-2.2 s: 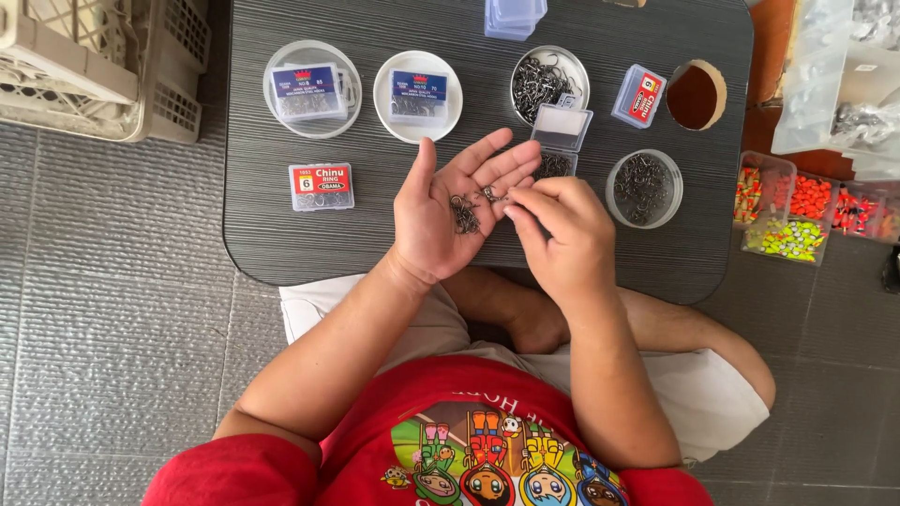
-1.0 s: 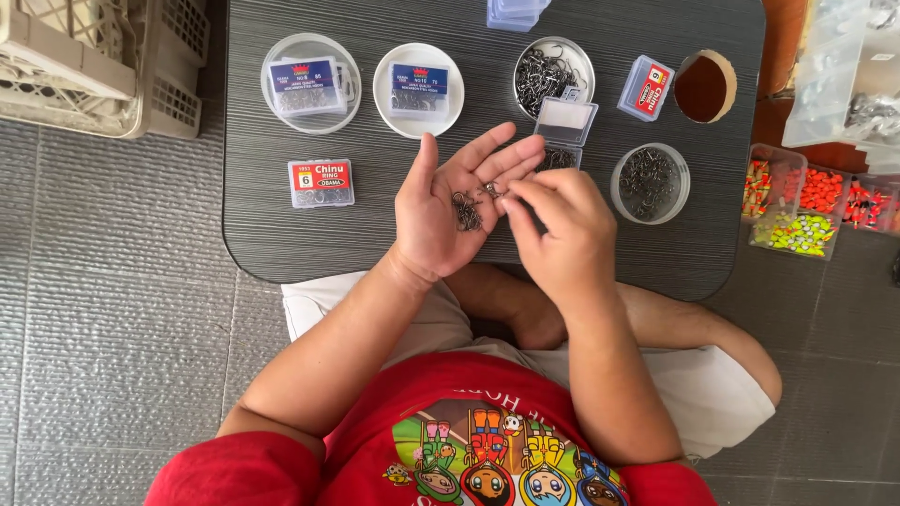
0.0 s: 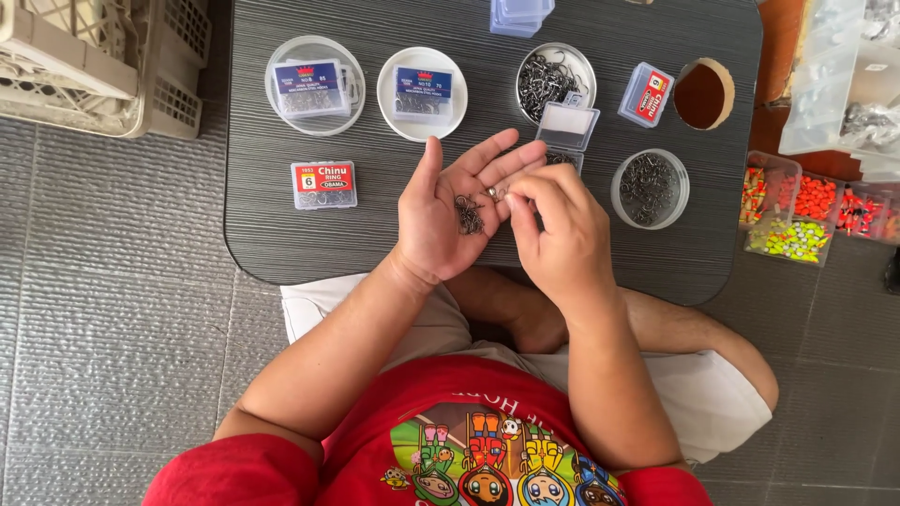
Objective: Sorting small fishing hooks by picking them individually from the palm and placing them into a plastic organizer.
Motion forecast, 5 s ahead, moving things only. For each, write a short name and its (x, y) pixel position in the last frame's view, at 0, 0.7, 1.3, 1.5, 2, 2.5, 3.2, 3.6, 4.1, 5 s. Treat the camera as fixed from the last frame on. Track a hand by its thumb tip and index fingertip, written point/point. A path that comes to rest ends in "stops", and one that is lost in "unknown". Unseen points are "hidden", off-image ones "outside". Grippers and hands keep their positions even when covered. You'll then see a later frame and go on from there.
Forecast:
right hand: (512, 191)/(508, 193) (587, 178)/(586, 179) (511, 193)/(501, 188) (514, 192)/(506, 188) (525, 194)/(516, 183) (524, 186)/(520, 190) (507, 195)/(504, 182) (504, 196)/(500, 180) (506, 189)/(499, 192) (477, 210)/(472, 206)

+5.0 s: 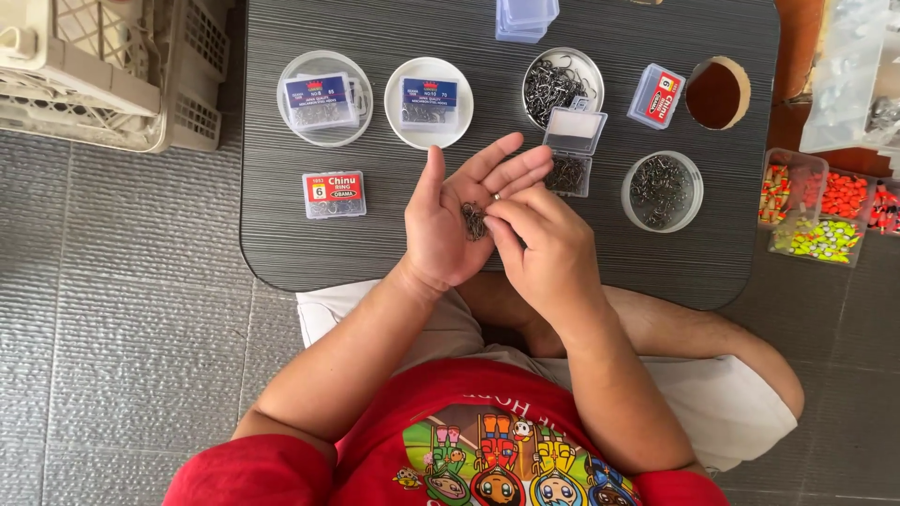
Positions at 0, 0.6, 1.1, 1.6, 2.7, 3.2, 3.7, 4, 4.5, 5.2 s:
right hand: (488, 213)/(484, 210) (503, 202)/(499, 198) (571, 182)/(574, 170) (503, 220)/(508, 208) (600, 179)/(592, 174) (509, 202)/(500, 193) (524, 202)/(514, 195) (587, 189)/(594, 171) (546, 196)/(548, 195) (588, 192)/(584, 187)

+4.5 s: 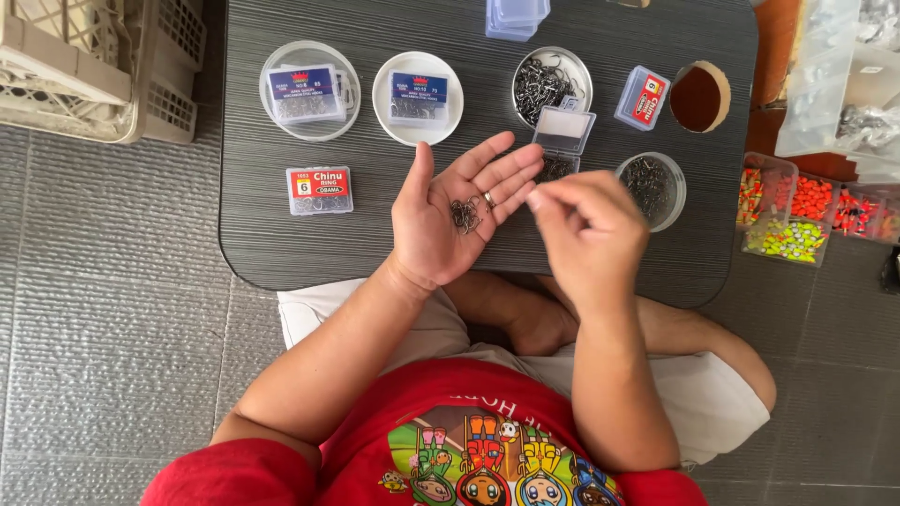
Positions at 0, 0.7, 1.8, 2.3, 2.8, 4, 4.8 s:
right hand: (534, 193)/(536, 191) (576, 189)/(571, 183) (477, 202)/(476, 201) (477, 208)/(478, 210) (571, 190)/(565, 187) (461, 224)/(461, 224) (559, 199)/(553, 188)

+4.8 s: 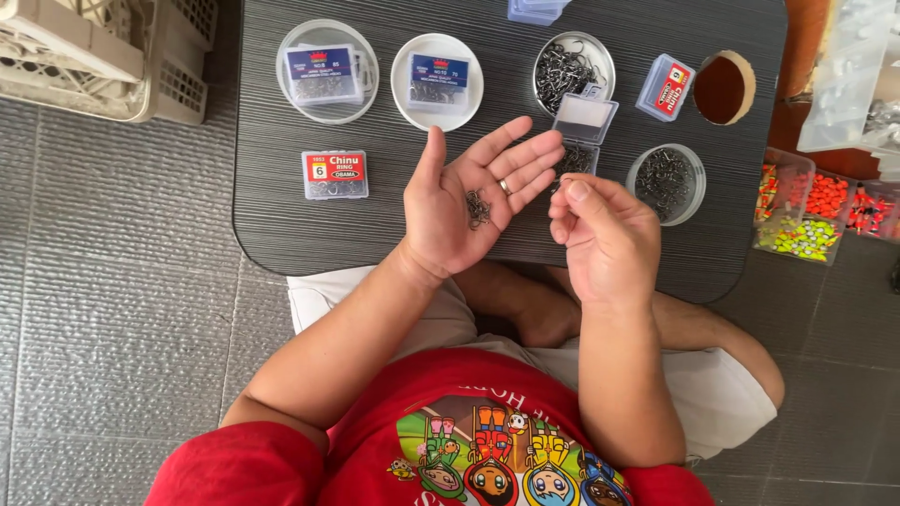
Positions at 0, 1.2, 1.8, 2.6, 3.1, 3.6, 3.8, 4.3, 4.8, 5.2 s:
right hand: (579, 190)/(572, 178) (507, 203)/(495, 201) (540, 200)/(532, 186) (504, 202)/(505, 190) (516, 200)/(508, 197) (608, 184)/(596, 172) (596, 172)/(604, 150) (483, 226)/(489, 220) (537, 205)/(535, 200) (611, 166)/(612, 160)

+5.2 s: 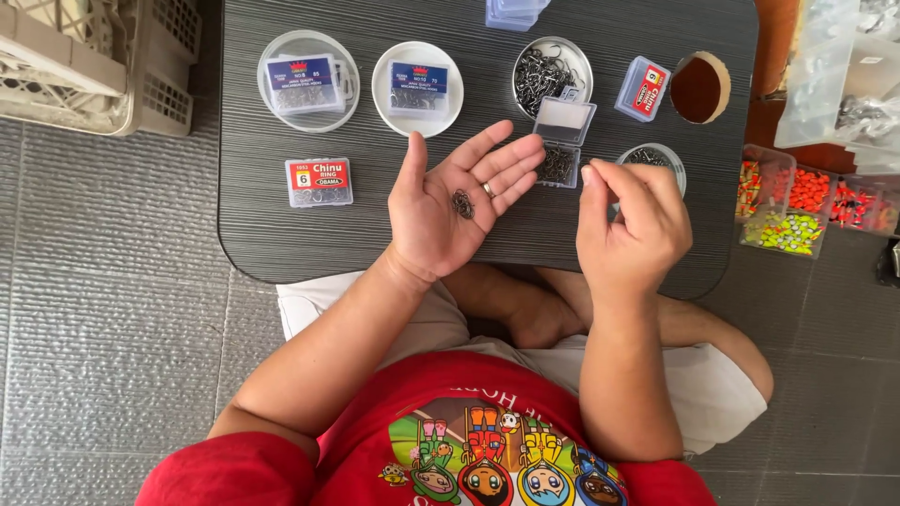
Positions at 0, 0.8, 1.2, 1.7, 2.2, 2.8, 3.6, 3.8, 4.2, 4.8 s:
left hand: (402, 132)/(508, 120) (399, 137)/(504, 125) (397, 136)/(505, 123) (394, 135)/(502, 122) (397, 135)/(505, 123) (393, 133)/(501, 120) stops
right hand: (588, 167)/(588, 161) (477, 207)/(475, 209) (483, 204)/(476, 204) (481, 207)/(474, 203) (466, 213)/(467, 210) (486, 204)/(479, 205) (547, 188)/(543, 179) (571, 171)/(569, 164) (473, 212)/(476, 201) (485, 209)/(484, 209)

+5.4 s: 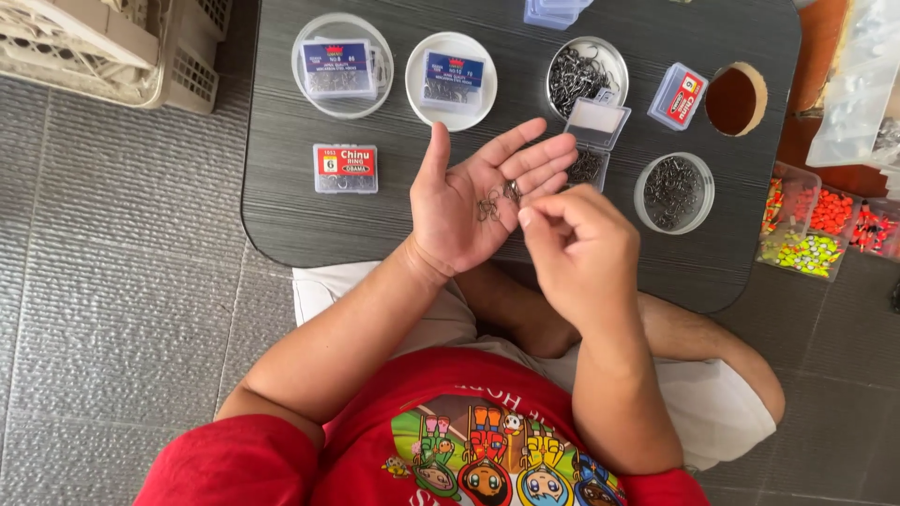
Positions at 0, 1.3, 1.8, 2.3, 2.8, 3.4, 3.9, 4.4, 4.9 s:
right hand: (524, 207)/(527, 210) (521, 188)/(516, 184) (565, 183)/(554, 180) (598, 164)/(603, 148) (523, 190)/(529, 184) (534, 193)/(530, 189) (614, 171)/(618, 162) (590, 147)/(597, 140) (585, 146)/(591, 138)

